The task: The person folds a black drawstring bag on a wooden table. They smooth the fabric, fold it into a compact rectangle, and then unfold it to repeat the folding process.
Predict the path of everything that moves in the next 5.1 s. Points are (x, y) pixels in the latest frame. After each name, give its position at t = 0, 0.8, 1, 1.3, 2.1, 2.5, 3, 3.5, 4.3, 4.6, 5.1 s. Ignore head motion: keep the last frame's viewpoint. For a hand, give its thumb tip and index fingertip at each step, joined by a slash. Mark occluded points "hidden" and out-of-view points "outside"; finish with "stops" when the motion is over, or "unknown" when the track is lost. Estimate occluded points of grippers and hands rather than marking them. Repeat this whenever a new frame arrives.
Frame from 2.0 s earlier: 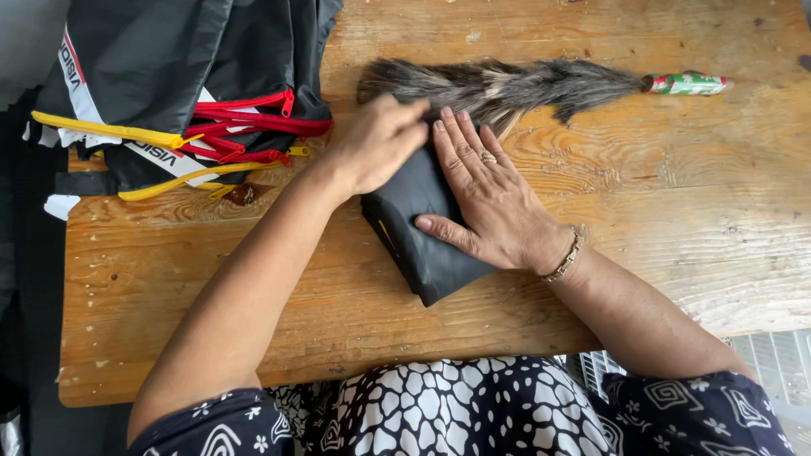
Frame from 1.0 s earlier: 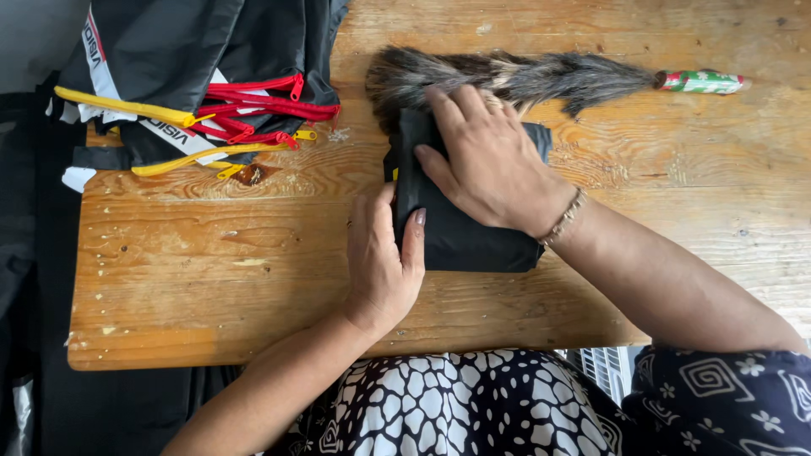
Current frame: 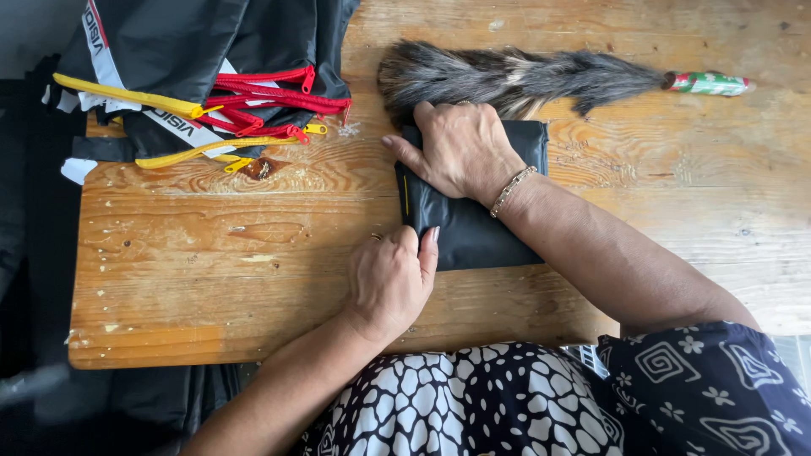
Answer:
folded black fabric bundle: (474, 196) (472, 197) (472, 200) (475, 193) (473, 190) (477, 192) (497, 194) (490, 203) (455, 226) (449, 210) (442, 170)
left hand: (436, 231)/(411, 259) (439, 238)/(402, 230) (472, 235)/(437, 162) (473, 233)/(430, 166) (428, 170)/(365, 135) (478, 174)/(444, 147) (479, 241)/(450, 157) (472, 248)/(438, 183) (416, 153)/(387, 129) (409, 154)/(393, 152) (401, 157)/(374, 131)
right hand: (389, 143)/(432, 135) (391, 126)/(435, 126) (409, 129)/(407, 101) (465, 92)/(485, 118) (503, 154)/(550, 102) (504, 183)/(511, 143) (525, 202)/(554, 152) (496, 254)/(536, 197) (482, 147)/(504, 88) (427, 232)/(436, 144) (476, 185)/(515, 81)

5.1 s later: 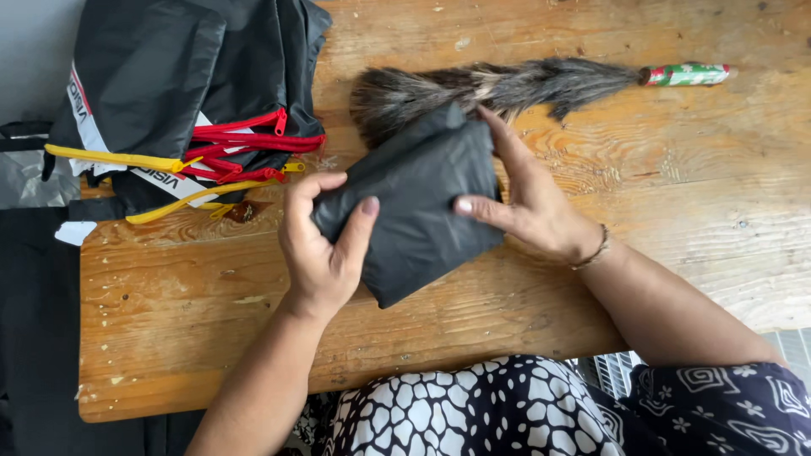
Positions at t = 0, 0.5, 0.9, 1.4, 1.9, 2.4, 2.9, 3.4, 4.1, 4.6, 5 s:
folded black fabric bundle: (412, 203) (458, 240) (455, 251) (447, 234) (432, 269) (432, 228) (431, 224) (431, 216) (431, 213) (422, 205) (440, 204)
left hand: (368, 197)/(339, 175) (427, 274)/(396, 182) (434, 305)/(432, 238) (414, 264)/(398, 211) (443, 240)/(362, 176) (403, 204)/(355, 149) (400, 204)/(354, 153) (479, 270)/(424, 180) (473, 270)/(421, 181) (405, 218)/(317, 185) (429, 251)/(367, 182)
right hand: (448, 213)/(476, 106) (496, 253)/(505, 216) (482, 300)/(480, 215) (495, 277)/(496, 214) (450, 197)/(471, 196) (423, 254)/(433, 160) (406, 268)/(412, 174) (440, 226)/(439, 153) (455, 182)/(482, 118) (446, 221)/(460, 152) (473, 238)/(487, 159)

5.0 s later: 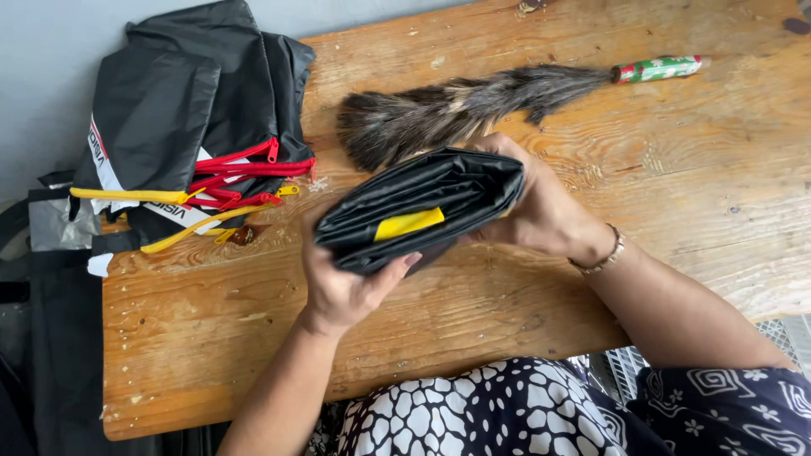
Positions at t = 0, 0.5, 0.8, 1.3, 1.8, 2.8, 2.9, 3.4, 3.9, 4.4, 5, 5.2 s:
folded black fabric bundle: (421, 212) (435, 209) (444, 209) (442, 212) (430, 264) (435, 232) (431, 235) (428, 238) (433, 238) (488, 227) (608, 212) (506, 207)
black VISION pouch with yellow zipper: (150, 124) (150, 124) (150, 124) (150, 124) (150, 124) (150, 124) (150, 124) (150, 124) (185, 146) (328, 201) (337, 202) (337, 202)
left hand: (413, 256)/(349, 195) (411, 244)/(369, 202) (420, 254)/(389, 213) (417, 258)/(384, 207) (388, 235)/(382, 211) (387, 221)/(362, 198) (383, 222)/(367, 201) (216, 221)/(170, 166) (238, 179)/(231, 199) (414, 181)/(402, 191) (484, 258)/(436, 144) (479, 268)/(462, 175)
right hand: (457, 242)/(462, 166) (473, 236)/(475, 155) (474, 269)/(510, 166) (462, 254)/(488, 216) (451, 282)/(444, 189) (401, 319)/(389, 248) (406, 318)/(393, 250) (408, 318)/(395, 250) (420, 313)/(408, 246) (496, 273)/(442, 246) (702, 197)/(672, 111) (586, 175)/(548, 127)

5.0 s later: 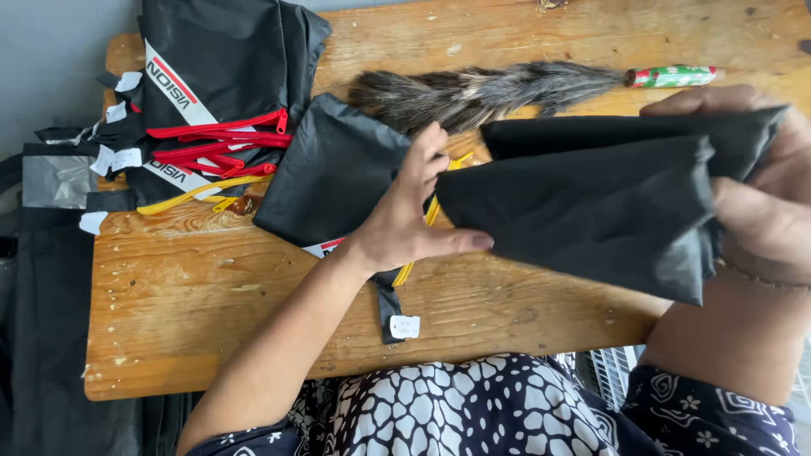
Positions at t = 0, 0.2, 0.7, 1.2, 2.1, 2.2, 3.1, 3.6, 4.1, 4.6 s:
folded black fabric bundle: (608, 203) (507, 192) (469, 202) (491, 218) (569, 178) (578, 180) (494, 278) (489, 257) (493, 242) (497, 233)
black VISION pouch with yellow zipper: (345, 180) (345, 180) (345, 180) (345, 180) (350, 179) (352, 179) (359, 184) (374, 151) stops
left hand: (480, 242)/(440, 126) (475, 249)/(466, 154) (453, 248)/(379, 155) (489, 259)/(399, 145) (441, 236)/(409, 211) (434, 247)/(408, 215) (420, 223)/(433, 198) (379, 266)/(380, 235) (398, 258)/(390, 236) (397, 257)/(387, 246)
right hand: (705, 190)/(681, 105) (588, 166)/(554, 116) (569, 220)/(538, 101) (509, 267)/(541, 185) (603, 154)/(580, 113) (625, 142)/(598, 119) (466, 241)/(473, 187) (476, 202)/(458, 157) (428, 335)/(431, 235) (452, 283)/(450, 218)

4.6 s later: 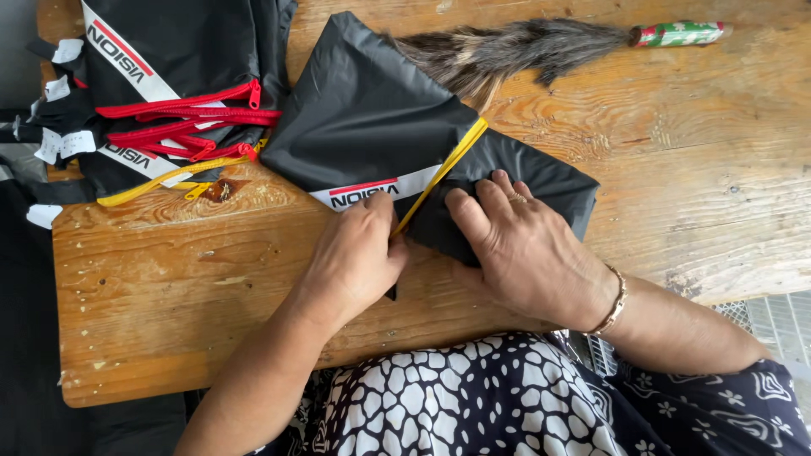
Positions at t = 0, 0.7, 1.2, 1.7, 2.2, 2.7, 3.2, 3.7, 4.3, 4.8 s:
folded black fabric bundle: (504, 213) (506, 211) (489, 277) (504, 262) (512, 283) (501, 287) (493, 283) (472, 206) (493, 269) (481, 268)
black VISION pouch with yellow zipper: (370, 124) (380, 118) (406, 92) (410, 98) (410, 110) (428, 110) stops
left hand: (396, 240)/(386, 228) (398, 235)/(394, 222) (425, 194)/(411, 156) (446, 224)/(404, 229) (427, 250)/(394, 191) (448, 236)/(416, 271) (485, 357)/(450, 196) (409, 232)/(372, 199) (479, 240)/(437, 207) (475, 213)/(442, 204)
right hand: (457, 266)/(455, 198) (442, 258)/(465, 176) (459, 278)/(432, 183) (504, 254)/(508, 185) (526, 318)/(515, 223) (523, 323)/(501, 244) (496, 319)/(481, 237) (551, 248)/(494, 116) (510, 263)/(460, 198) (487, 229)/(481, 195)

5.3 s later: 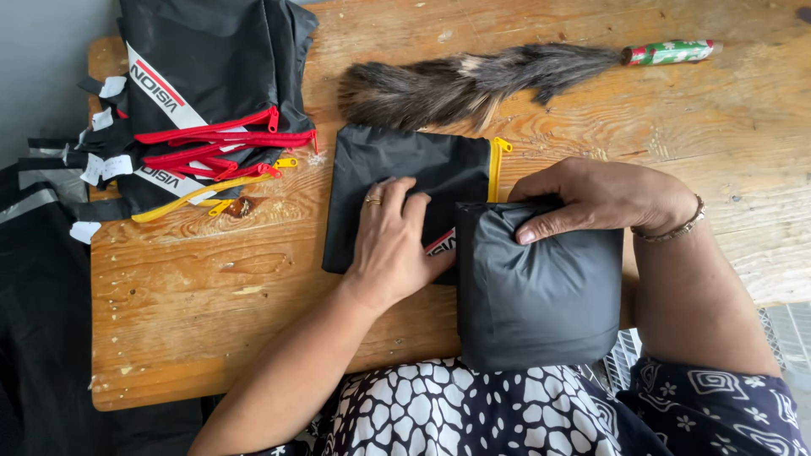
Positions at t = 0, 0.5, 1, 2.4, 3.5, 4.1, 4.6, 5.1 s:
folded black fabric bundle: (539, 281) (579, 243) (509, 284) (456, 273) (467, 231) (465, 230) (459, 228) (463, 223)
black VISION pouch with yellow zipper: (412, 196) (362, 193) (353, 195) (343, 190) (335, 197) (332, 211) (328, 216) (314, 217)
left hand: (450, 251)/(425, 200) (391, 242)/(398, 220) (422, 227)/(407, 229) (384, 289)/(371, 283) (393, 263)/(380, 274) (400, 282)/(387, 291) (400, 284)/(384, 291) (390, 288)/(384, 292)
right hand: (520, 241)/(519, 233) (586, 191)/(566, 186) (482, 238)/(475, 231) (451, 205)/(456, 177) (426, 307)/(435, 256) (429, 284)/(417, 254) (435, 276)/(413, 263) (437, 271)/(412, 262)

